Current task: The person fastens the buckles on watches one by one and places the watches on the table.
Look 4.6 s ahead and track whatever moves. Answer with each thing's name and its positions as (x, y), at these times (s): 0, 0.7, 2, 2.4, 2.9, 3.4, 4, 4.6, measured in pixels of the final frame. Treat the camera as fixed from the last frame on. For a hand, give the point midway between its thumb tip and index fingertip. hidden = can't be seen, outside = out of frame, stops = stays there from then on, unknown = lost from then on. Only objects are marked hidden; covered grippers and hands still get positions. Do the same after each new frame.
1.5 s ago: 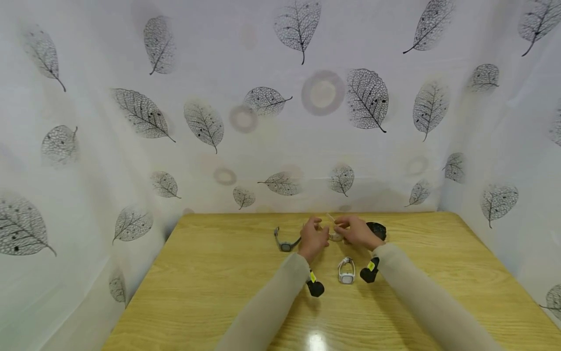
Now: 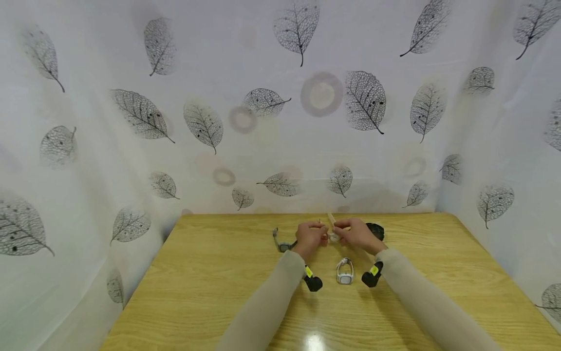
right hand: (334, 227) (339, 222) (340, 222) (337, 224) (339, 217) (342, 215) (346, 216) (343, 224)

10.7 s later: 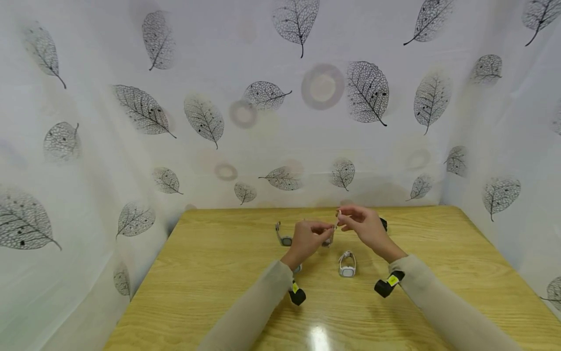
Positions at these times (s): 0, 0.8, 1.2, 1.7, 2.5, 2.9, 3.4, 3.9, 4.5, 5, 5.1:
right hand: (338, 214) (338, 215) (338, 216) (338, 216) (334, 221) (336, 221) (334, 224) (333, 229) (333, 227) (330, 231) (329, 232)

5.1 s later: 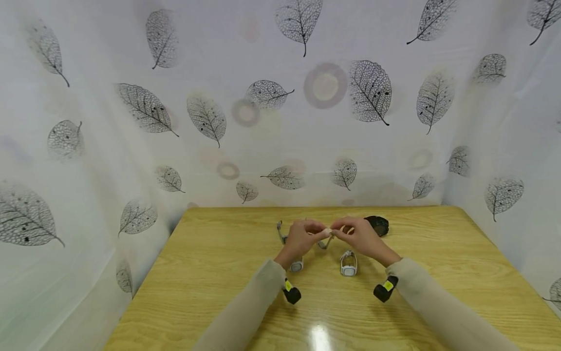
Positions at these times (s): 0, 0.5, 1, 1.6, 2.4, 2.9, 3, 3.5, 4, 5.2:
cream-strap watch: (324, 242) (324, 241) (326, 241) (326, 241) (325, 234) (325, 231) (326, 232) (332, 231) stops
left hand: (330, 232) (330, 229) (330, 229) (331, 230) (323, 220) (321, 219) (322, 219) (328, 225) stops

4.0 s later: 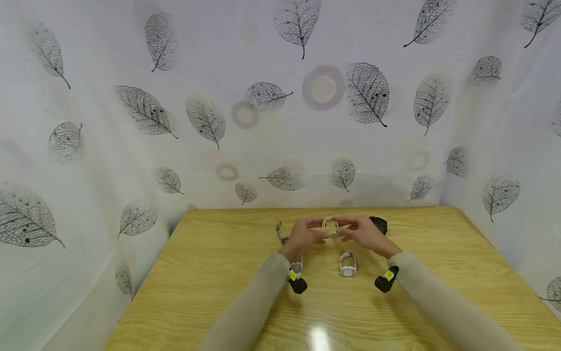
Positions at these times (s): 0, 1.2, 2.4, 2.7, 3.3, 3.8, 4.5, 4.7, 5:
left hand: (328, 228) (328, 228) (329, 227) (325, 220) (305, 212) (291, 212) (278, 222) stops
right hand: (335, 226) (334, 224) (335, 223) (335, 219) (329, 216) (319, 216) (304, 221) (303, 222) (301, 225)

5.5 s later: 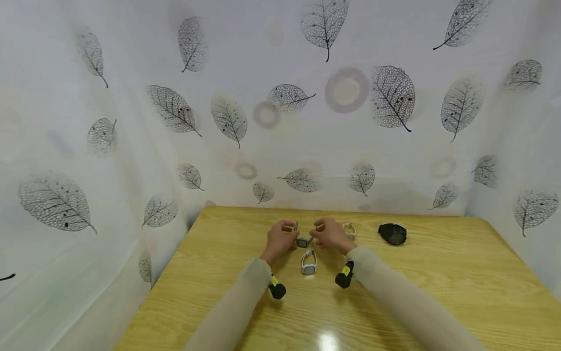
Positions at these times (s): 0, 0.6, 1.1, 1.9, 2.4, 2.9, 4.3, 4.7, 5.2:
gray-strap watch: (302, 243) (302, 242) (302, 242) (305, 241) (318, 241) (326, 245) (330, 227) (331, 224) (333, 221)
left hand: (296, 230) (297, 232) (297, 232) (297, 231) (305, 224) (309, 229) (321, 227) (320, 220) (320, 221)
right hand: (312, 229) (308, 235) (308, 235) (310, 226) (317, 220) (319, 223) (323, 203) (325, 197) (327, 195)

